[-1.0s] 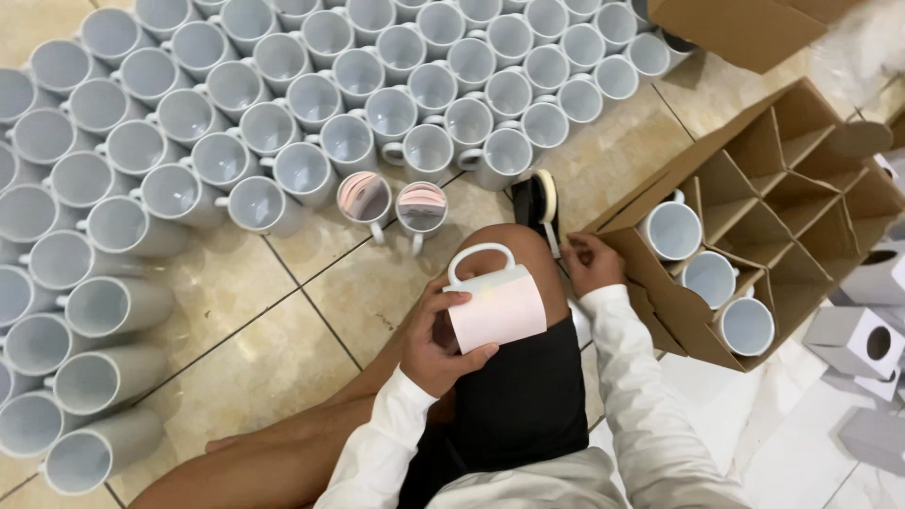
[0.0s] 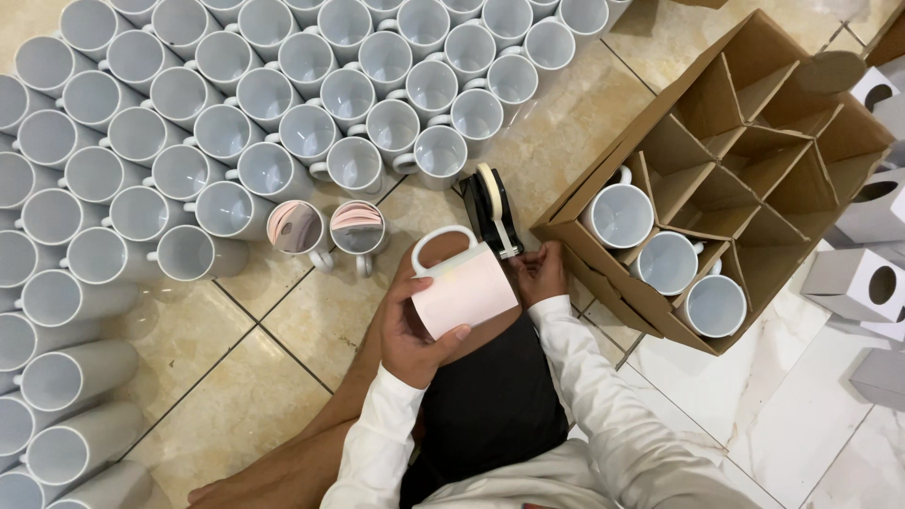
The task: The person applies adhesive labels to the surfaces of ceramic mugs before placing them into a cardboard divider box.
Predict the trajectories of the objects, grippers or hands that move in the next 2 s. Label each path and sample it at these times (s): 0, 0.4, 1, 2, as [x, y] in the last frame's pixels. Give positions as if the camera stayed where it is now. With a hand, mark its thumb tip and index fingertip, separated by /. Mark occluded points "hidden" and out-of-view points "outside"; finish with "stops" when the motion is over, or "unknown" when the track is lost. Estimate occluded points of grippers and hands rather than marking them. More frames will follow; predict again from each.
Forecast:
white mug with pink label: [462, 288] [426, 299] [229, 430] [268, 387]
small piece of tape: hidden [512, 264] [298, 427] hidden
left hand: [467, 327]/[425, 284] [435, 341]/[386, 300] [264, 465]/[194, 448] [281, 427]/[228, 399]
right hand: [516, 260]/[538, 256] [515, 266]/[541, 275] [300, 433]/[343, 410] [301, 409]/[297, 362]

